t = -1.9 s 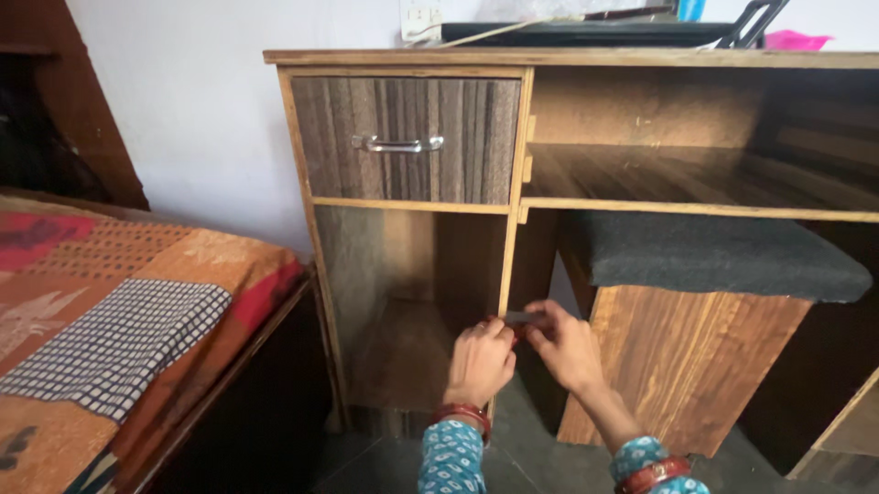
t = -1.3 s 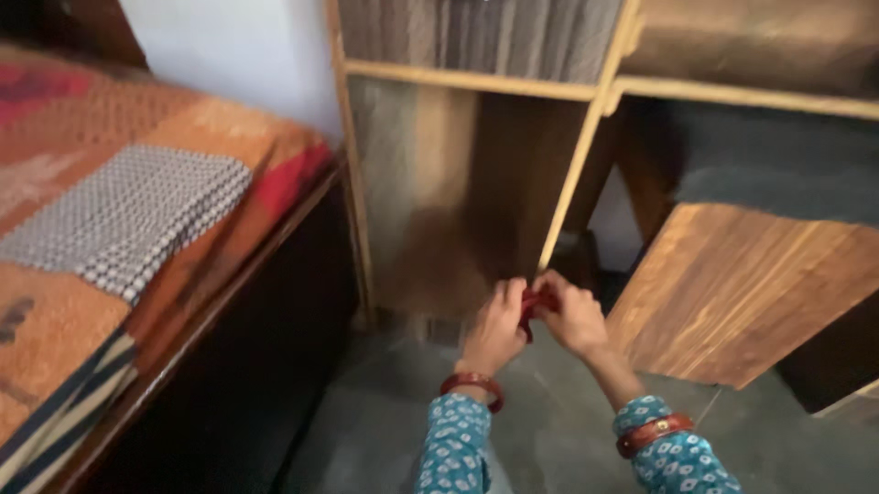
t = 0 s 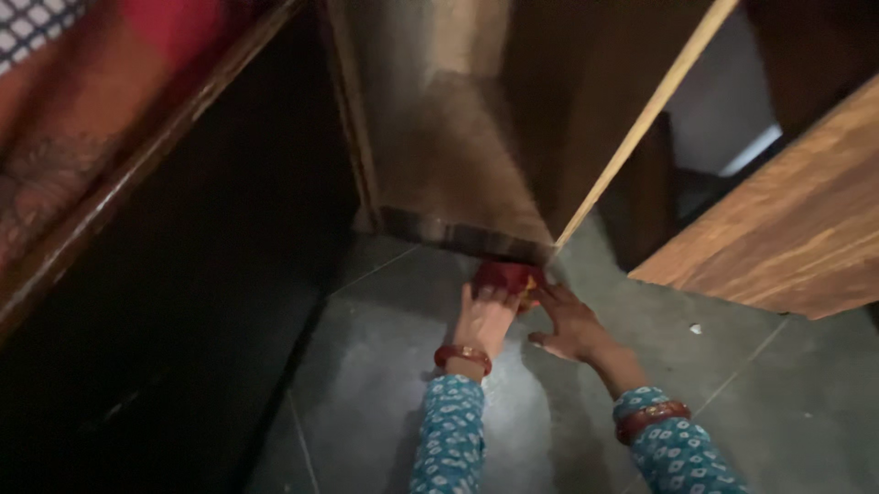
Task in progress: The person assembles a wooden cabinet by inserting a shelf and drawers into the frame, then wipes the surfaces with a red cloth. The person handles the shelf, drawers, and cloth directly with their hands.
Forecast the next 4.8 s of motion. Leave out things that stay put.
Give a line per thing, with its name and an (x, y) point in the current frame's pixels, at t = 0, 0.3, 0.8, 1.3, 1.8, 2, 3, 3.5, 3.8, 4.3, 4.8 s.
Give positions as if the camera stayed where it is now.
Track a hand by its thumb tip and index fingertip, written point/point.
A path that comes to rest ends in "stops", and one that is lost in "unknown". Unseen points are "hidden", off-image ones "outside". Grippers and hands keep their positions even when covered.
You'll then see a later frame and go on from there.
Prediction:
red cloth: (507, 283) (494, 315) stops
wooden stool with grey cushion: (776, 185) (776, 185) (776, 185) (776, 185) outside outside outside outside outside outside outside
left hand: (501, 318)/(513, 300) (549, 307)/(574, 277) (762, 330)/(878, 305) outside outside outside outside (863, 274)/outside outside outside outside
right hand: (534, 341)/(533, 291) (556, 313)/(570, 255) (853, 316)/outside outside outside outside outside outside outside outside outside

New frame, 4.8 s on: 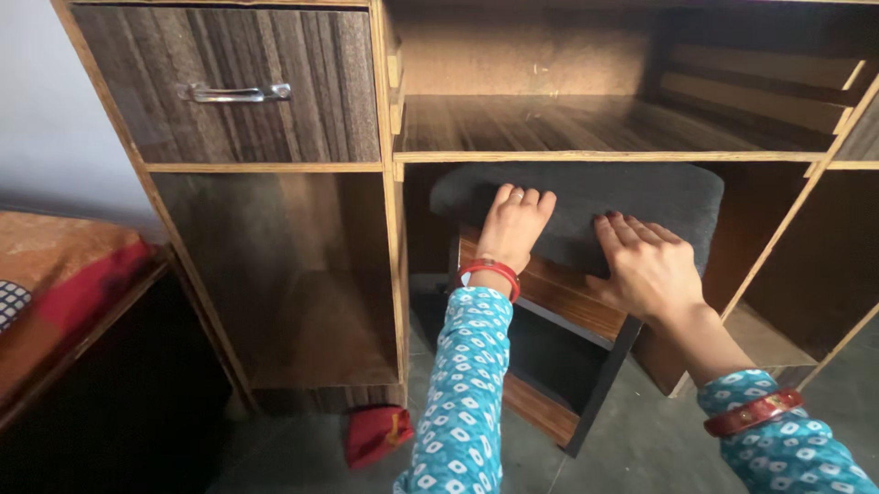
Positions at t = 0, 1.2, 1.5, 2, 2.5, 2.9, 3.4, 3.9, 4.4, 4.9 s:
wooden stool with grey cushion: (563, 295) (582, 297) (576, 290) (576, 285) (576, 275) (572, 275) (569, 266) (575, 266) (583, 270) (574, 252)
left hand: (524, 228)/(544, 203) (514, 230)/(532, 204) (520, 232)/(530, 211) (528, 276)/(557, 212) (537, 295)/(561, 204) (540, 292)/(561, 204) (539, 275)/(556, 190) (543, 276)/(560, 191) (551, 304)/(567, 226) (509, 226)/(542, 173)
right hand: (593, 278)/(606, 219) (623, 308)/(666, 224) (623, 300)/(666, 211) (577, 292)/(622, 215) (584, 293)/(619, 202) (594, 303)/(616, 206) (589, 289)/(610, 191) (576, 285)/(619, 190) (608, 306)/(631, 203) (614, 246)/(648, 157)

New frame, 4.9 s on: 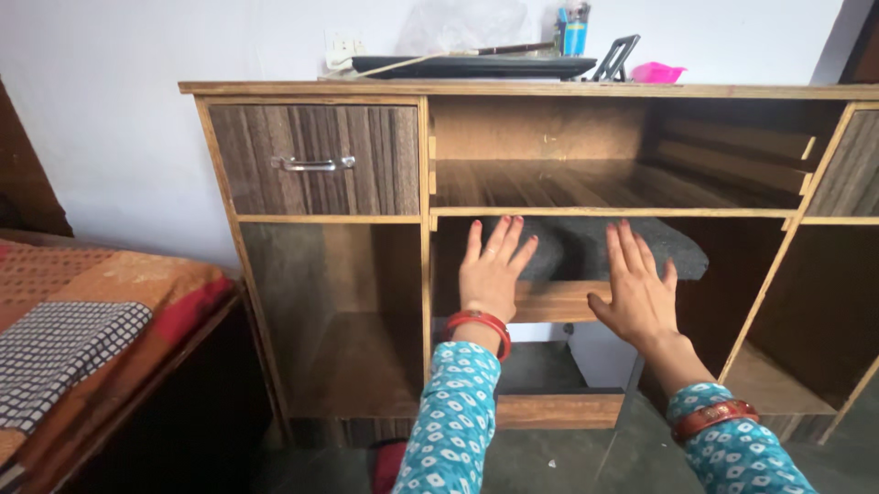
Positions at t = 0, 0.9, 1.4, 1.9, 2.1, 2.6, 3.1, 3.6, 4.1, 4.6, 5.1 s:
red cloth: (390, 467) (390, 467) (386, 441) (389, 437) (408, 443) (477, 362) (582, 210) (511, 181) (434, 166) (430, 175) (445, 200)
left hand: (504, 281)/(531, 238) (398, 419)/(399, 406) (393, 476)/(371, 448) (400, 430)/(387, 416) (406, 428)/(398, 407) (468, 368)/(452, 348) (489, 323)/(485, 297) (443, 263)/(441, 202) (448, 258)/(433, 199) (450, 267)/(437, 202) (429, 355)/(456, 320)
right hand: (592, 299)/(614, 227) (441, 417)/(428, 397) (407, 489)/(397, 460) (397, 462)/(400, 435) (409, 454)/(402, 422) (483, 338)/(485, 317) (553, 212)/(563, 200) (483, 177)/(487, 173) (413, 173)/(416, 171) (423, 186)/(422, 190) (445, 215)/(438, 210)

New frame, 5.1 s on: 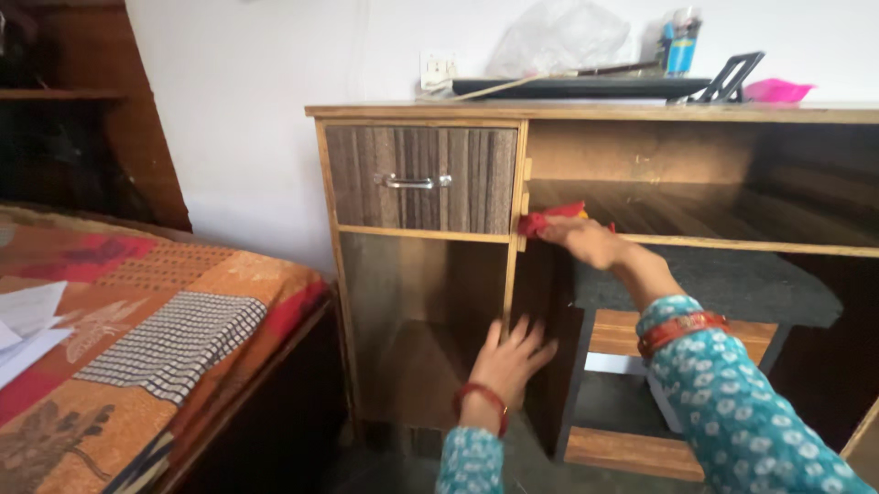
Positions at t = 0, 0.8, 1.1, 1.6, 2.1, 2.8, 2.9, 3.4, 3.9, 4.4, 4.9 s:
red cloth: (556, 220) (509, 453) (496, 492) outside stops
left hand: (525, 370)/(556, 339) outside/(490, 452) outside/(476, 487) outside outside/(501, 462) outside/(589, 440) (596, 493)/(619, 425) (708, 450)/(758, 365) (816, 437)/(821, 324) outside outside
right hand: (551, 234)/(541, 228) (526, 431)/(519, 410) (515, 479)/(520, 449) outside/(514, 462) outside/(549, 447) (624, 468)/(647, 405) (656, 456)/(688, 390) (778, 440)/(851, 357) outside outside outside

